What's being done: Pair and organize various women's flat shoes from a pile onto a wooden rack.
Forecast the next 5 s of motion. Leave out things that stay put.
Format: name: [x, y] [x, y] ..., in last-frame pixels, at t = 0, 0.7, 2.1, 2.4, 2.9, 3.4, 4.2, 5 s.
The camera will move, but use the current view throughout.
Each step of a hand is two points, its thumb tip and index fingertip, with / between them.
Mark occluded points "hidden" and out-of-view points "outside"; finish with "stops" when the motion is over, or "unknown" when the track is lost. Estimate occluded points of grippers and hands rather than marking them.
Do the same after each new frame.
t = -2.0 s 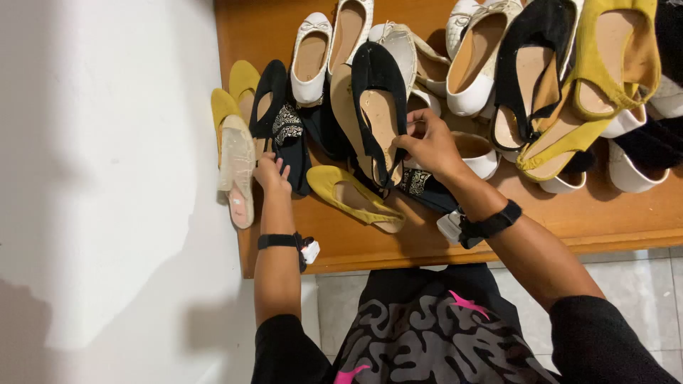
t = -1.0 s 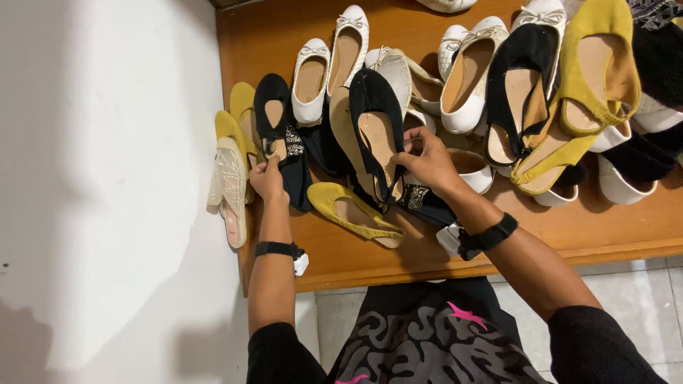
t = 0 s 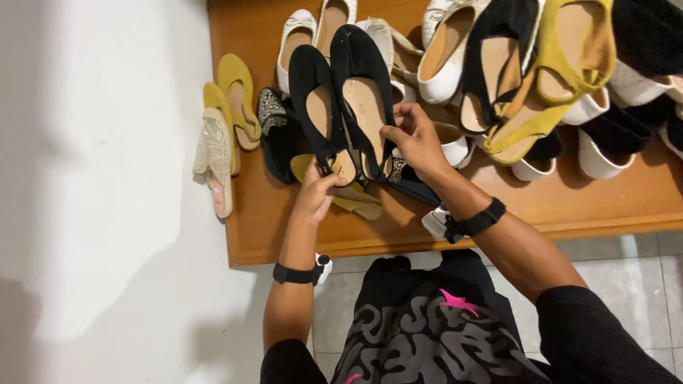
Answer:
black slingback flat: [363, 101] [459, 91] outside outside outside outside outside outside
black slingback flat: [320, 112] [405, 99] outside outside outside outside outside outside
left hand: [341, 178]/[335, 150] [424, 177]/[416, 135] outside outside outside outside outside outside
right hand: [384, 128]/[390, 112] [462, 152]/[485, 100] outside outside outside outside outside outside

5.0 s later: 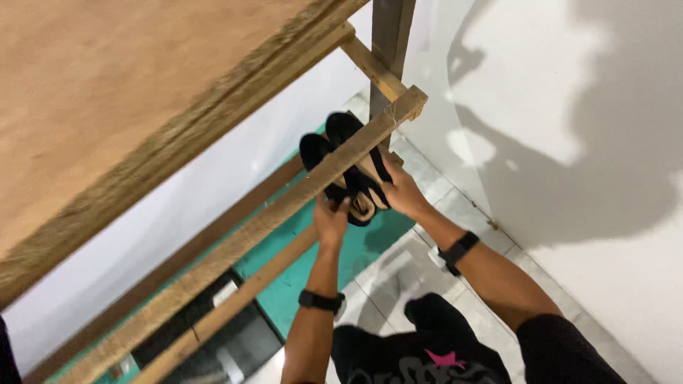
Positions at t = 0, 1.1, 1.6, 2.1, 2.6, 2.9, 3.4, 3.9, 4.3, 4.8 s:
black slingback flat: [359, 158] [380, 102] [388, 93] [370, 90] hidden hidden hidden hidden hidden hidden
black slingback flat: [331, 177] [350, 122] [359, 113] [345, 110] hidden hidden hidden hidden hidden hidden
left hand: [348, 199]/[331, 187] [366, 145]/[359, 139] [374, 138]/[353, 123] [371, 144]/[370, 133] [312, 313]/[301, 304] outside outside outside outside outside
right hand: [388, 183]/[382, 150] [401, 114]/[404, 104] [409, 112]/[409, 93] [386, 131]/[383, 117] [334, 239]/[327, 234] outside outside outside outside outside

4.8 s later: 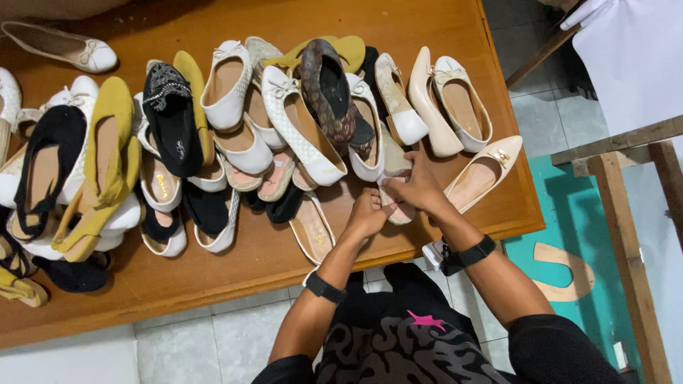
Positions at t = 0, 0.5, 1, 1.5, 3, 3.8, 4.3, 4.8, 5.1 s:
beige mule with pink insole: [396, 176] [449, 180] [481, 126] [480, 138] hidden [461, 139] stops
black slingback flat with folded vamp: [417, 176] [417, 176] [422, 180] [428, 188] [443, 136] [459, 129] [459, 128] [450, 103] [383, 103]
black slingback flat with folded vamp: [369, 64] [369, 64] [369, 64] [369, 64] [377, 81] [370, 88] [370, 74] [355, 107] [322, 90]
left hand: [394, 206]/[383, 195] [430, 218]/[416, 201] [414, 204]/[398, 187] [413, 191]/[414, 199] [408, 110]/[389, 98] [395, 107]/[373, 92] [384, 87]/[372, 87] [392, 93]/[381, 99] [349, 121]/[340, 115]
right hand: [388, 181]/[415, 148] [459, 208]/[469, 155] [482, 158]/[508, 110] [491, 179]/[493, 157] [458, 150]/[473, 128] [478, 143]/[485, 118] [478, 143]/[486, 118] [465, 129]/[469, 107] [402, 132]/[397, 122]

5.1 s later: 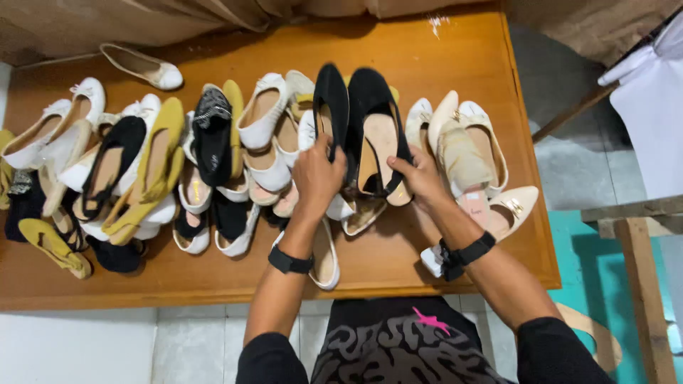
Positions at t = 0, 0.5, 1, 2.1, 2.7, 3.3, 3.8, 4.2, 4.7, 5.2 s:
black slingback flat with folded vamp: [377, 134] [359, 136] [365, 145] [345, 168] [480, 339] outside outside outside outside outside
black slingback flat with folded vamp: [332, 117] [331, 136] [334, 140] [320, 166] [422, 252] outside outside outside outside outside
left hand: [339, 148]/[331, 142] [322, 174]/[304, 166] [315, 173]/[303, 168] [300, 212]/[294, 191] [411, 338]/[413, 313] outside outside outside outside outside
right hand: [388, 161]/[387, 152] [366, 160]/[367, 153] [371, 169]/[373, 163] [344, 206]/[356, 182] [452, 374]/[482, 346] outside outside outside outside outside

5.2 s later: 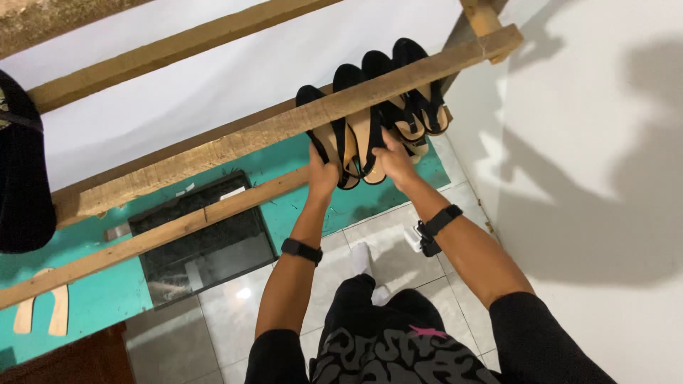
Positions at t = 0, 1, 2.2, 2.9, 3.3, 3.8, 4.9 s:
black slingback flat with folded vamp: [360, 123] [356, 91] [347, 122] [347, 122] hidden hidden hidden
left hand: [331, 163]/[316, 135] [334, 129]/[334, 130] [325, 155]/[305, 137] outside outside outside unknown
right hand: [373, 150]/[374, 125] [362, 126]/[374, 89] [357, 151]/[356, 123] outside outside outside unknown

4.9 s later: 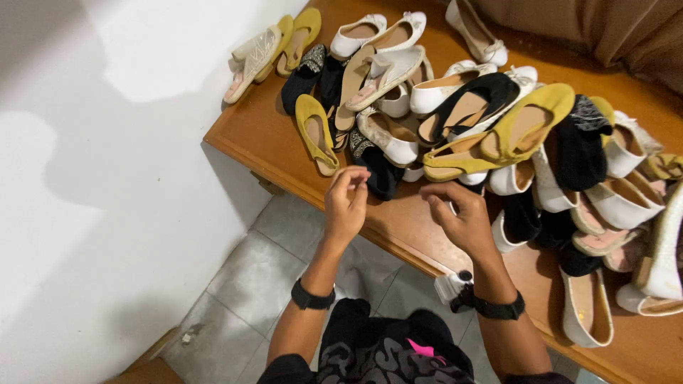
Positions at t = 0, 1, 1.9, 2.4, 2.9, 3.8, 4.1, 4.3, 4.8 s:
white ballet flat with bow: [357, 35] [357, 35] [373, 29] [360, 37] [359, 44] [404, 44] [464, 63] [501, 89] [541, 146]
white ballet flat with bow: [395, 35] [395, 35] [395, 35] [413, 43] [405, 46] [459, 17] [519, 48] [547, 92] [569, 171]
left hand: [364, 182]/[366, 174] [347, 79]/[352, 75] [344, 64]/[333, 57] [334, 56]/[330, 65] [335, 63]/[337, 69] [381, 92]/[370, 71] [430, 129]/[419, 94] [453, 155]/[448, 117] [492, 202]/[483, 162]
right hand: [430, 200]/[425, 195] [368, 104]/[364, 98] [355, 52]/[367, 53] [365, 50]/[381, 59] [361, 65]/[364, 64] [429, 64]/[433, 58] [490, 103]/[530, 87] [506, 138]/[539, 113] [542, 204]/[568, 188]

